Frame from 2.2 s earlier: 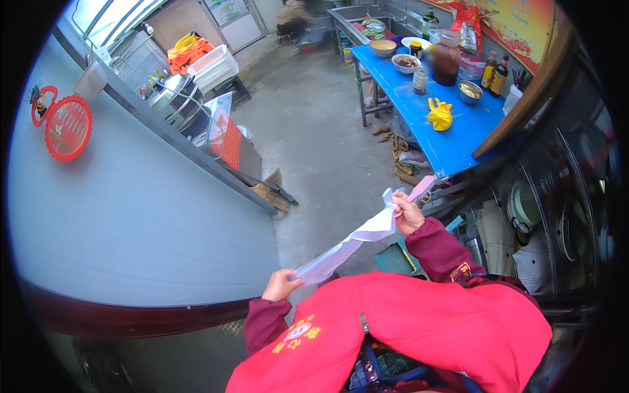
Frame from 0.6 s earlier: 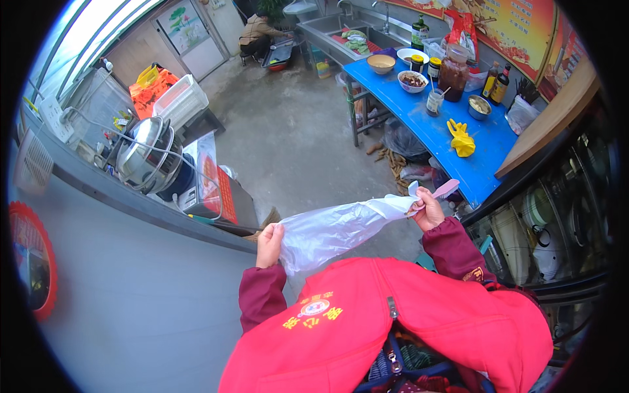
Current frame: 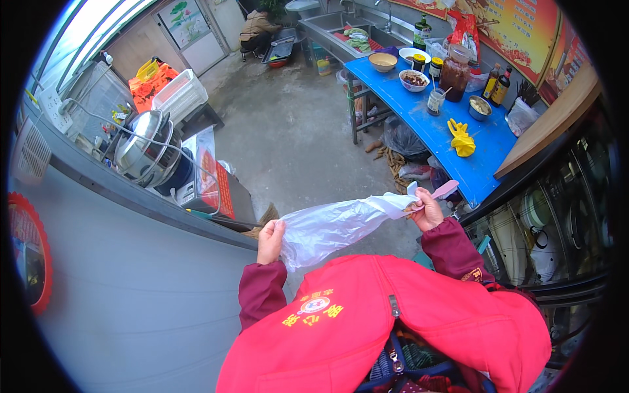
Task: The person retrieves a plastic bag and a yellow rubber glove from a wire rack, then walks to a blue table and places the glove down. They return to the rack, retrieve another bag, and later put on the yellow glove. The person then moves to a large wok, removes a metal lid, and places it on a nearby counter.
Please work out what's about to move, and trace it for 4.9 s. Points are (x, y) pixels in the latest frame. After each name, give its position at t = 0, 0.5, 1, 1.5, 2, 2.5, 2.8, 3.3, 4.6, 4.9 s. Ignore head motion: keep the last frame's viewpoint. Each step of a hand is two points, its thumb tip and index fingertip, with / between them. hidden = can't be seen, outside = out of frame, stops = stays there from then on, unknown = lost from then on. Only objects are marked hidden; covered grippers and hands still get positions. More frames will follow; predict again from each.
white plastic bag: (339, 225) (339, 224) (339, 224) (338, 225) (340, 228) (395, 203) (427, 204) (450, 246) (433, 250) (420, 252)
pink scrub brush: (439, 193) (438, 192) (438, 190) (438, 190) (439, 195) (469, 179) (478, 191) (499, 232) (471, 254) (463, 262)
left hand: (282, 223)/(287, 224) (283, 221)/(287, 223) (285, 221)/(289, 223) (287, 221)/(291, 223) (290, 223)/(293, 224) (303, 217)/(300, 212) (376, 247)/(371, 209) (445, 242)/(446, 237) (426, 258)/(427, 250) (407, 250)/(411, 238)
right hand: (418, 192)/(419, 190) (416, 192)/(418, 190) (415, 191)/(416, 189) (415, 191)/(417, 190) (415, 195)/(417, 194) (443, 182)/(444, 178) (456, 198)/(454, 193) (474, 243)/(469, 239) (450, 261)/(443, 262) (442, 265)/(438, 269)

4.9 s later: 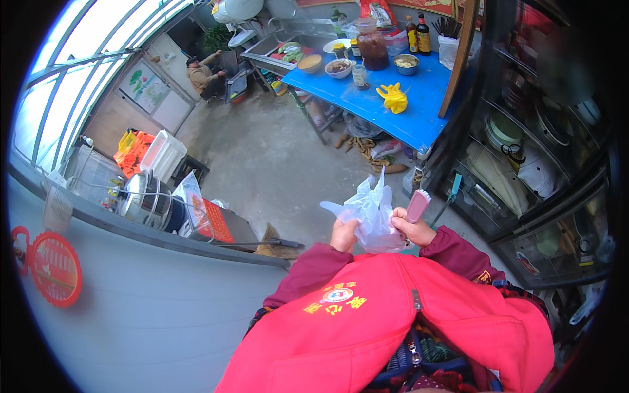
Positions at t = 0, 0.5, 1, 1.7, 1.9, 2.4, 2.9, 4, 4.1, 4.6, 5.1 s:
white plastic bag: (370, 214) (364, 216) (363, 218) (362, 221) (362, 221) (363, 224) (363, 224) (364, 206) (364, 203) stops
pink scrub brush: (416, 209) (419, 203) (419, 202) (418, 202) (418, 203) (417, 203) hidden (425, 193) (427, 192) (419, 204) (429, 186)
left hand: (359, 217)/(361, 206) (333, 210)/(344, 206) (333, 212)/(343, 209) (332, 212)/(342, 210) (333, 212)/(342, 211) (333, 215)/(343, 213) (334, 215)/(344, 212) (351, 222)/(353, 199) (350, 221)/(352, 197) (350, 209)/(348, 190) (352, 197)/(354, 187)

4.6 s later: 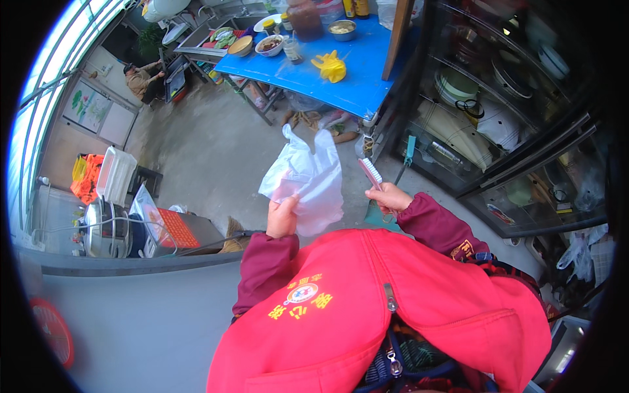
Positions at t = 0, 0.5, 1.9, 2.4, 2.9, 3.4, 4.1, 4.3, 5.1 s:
white plastic bag: (308, 182) (315, 181) (328, 43) (364, 82) (455, 240) (489, 306) (551, 334) (555, 341) hidden
pink scrub brush: (372, 176) (381, 154) (405, 114) (425, 173) (474, 255) (499, 319) (527, 354) (534, 357) hidden
yellow rubber glove: (330, 68) (330, 68) (363, 100) (395, 152) (469, 251) (506, 326) (541, 347) (546, 351) hidden
left hand: (295, 197)/(291, 176) (298, 181)/(299, 170) (314, 27)/(322, 24) (353, 75)/(366, 76) (441, 251)/(451, 243) (490, 300)/(493, 298) (555, 326)/(552, 331) (560, 339)/(552, 342) unknown
right hand: (367, 192)/(372, 198) (377, 168)/(380, 166) (388, 128)/(389, 124) (403, 181)/(407, 178) (443, 253)/(442, 245) (488, 317)/(490, 311) (526, 346)/(526, 345) (533, 350)/(533, 348) (563, 351)/(562, 350)

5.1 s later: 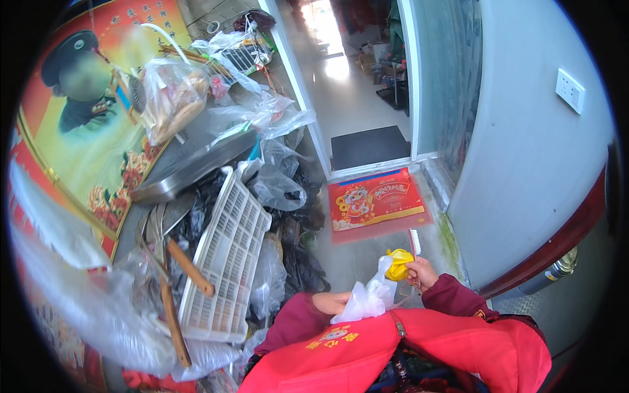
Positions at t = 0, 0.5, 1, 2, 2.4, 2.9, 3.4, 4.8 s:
white plastic bag: (369, 298) (340, 182) (240, 67) (213, 41) (217, 39) (220, 38) hidden hidden
pink scrub brush: (415, 247) (394, 174) (381, 145) (373, 129) (366, 127) (365, 126) (379, 115) (453, 214)
yellow rubber glove: (398, 264) (381, 189) (370, 158) (359, 135) (353, 134) (352, 132) (364, 119) (441, 194)
left hand: (359, 317)/(376, 310) (333, 192)/(344, 184) (240, 74)/(240, 69) (231, 37)/(229, 37) (235, 34)/(230, 42) (230, 32)/(228, 34) (260, 39)/(259, 36) (444, 187)/(446, 193)
right hand: (408, 264)/(407, 265) (389, 186)/(389, 188) (377, 156)/(378, 157) (365, 136)/(365, 137) (359, 134)/(359, 136) (358, 133)/(357, 134) (371, 121)/(369, 122) (438, 200)/(442, 206)

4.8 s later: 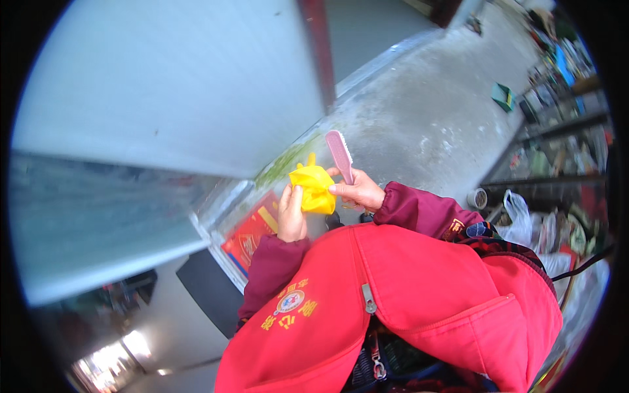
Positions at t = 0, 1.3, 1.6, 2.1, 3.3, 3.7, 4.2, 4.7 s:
pink scrub brush: (341, 158) (512, 84) (511, 60) (529, 60) (525, 35) (529, 30) (530, 27) (526, 18)
yellow rubber glove: (313, 187) (495, 68) (502, 53) (517, 52) (522, 30) (529, 30) (528, 26) (524, 19)
left hand: (299, 187)/(305, 180) (494, 65)/(495, 66) (504, 47)/(506, 51) (511, 41)/(508, 40) (521, 27)/(520, 27) (529, 28)/(530, 25) (526, 22)/(527, 23) (522, 18)/(521, 21)
right hand: (332, 188)/(329, 179) (506, 86)/(500, 89) (506, 62)/(502, 62) (523, 58)/(520, 58) (522, 34)/(522, 35) (530, 32)/(528, 32) (530, 29)/(529, 29) (526, 19)/(526, 20)

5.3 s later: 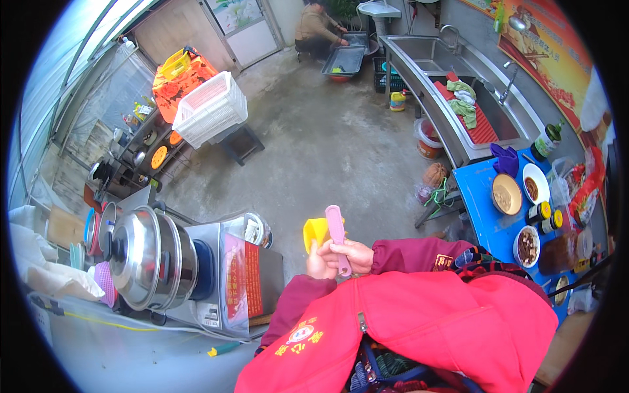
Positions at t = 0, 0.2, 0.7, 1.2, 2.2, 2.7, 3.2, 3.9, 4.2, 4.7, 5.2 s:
pink scrub brush: (337, 232) (326, 215) (287, 163) (305, 136) (300, 106) (298, 110) (298, 109) (293, 127) (293, 128) (294, 133) (294, 133)
yellow rubber glove: (316, 234) (312, 213) (283, 157) (271, 143) (286, 134) (285, 136) (278, 144) (284, 145) (286, 150) (289, 157) (290, 158)
left hand: (312, 238)/(335, 230) (303, 218)/(323, 206) (280, 165)/(291, 161) (280, 145)/(284, 145) (296, 138)/(291, 131) (278, 137)/(281, 134) (271, 143)/(273, 140) (283, 156)/(279, 155) (286, 160)/(288, 158) (290, 170)/(291, 169) (289, 173)/(290, 175)
right hand: (331, 248)/(320, 253) (323, 229)/(312, 233) (287, 177)/(278, 173) (299, 146)/(295, 152) (295, 118)/(291, 122) (295, 123)/(294, 128) (294, 124)/(293, 124) (291, 141)/(291, 145) (290, 142)/(291, 145) (292, 147)/(290, 148) (293, 147)/(290, 148)

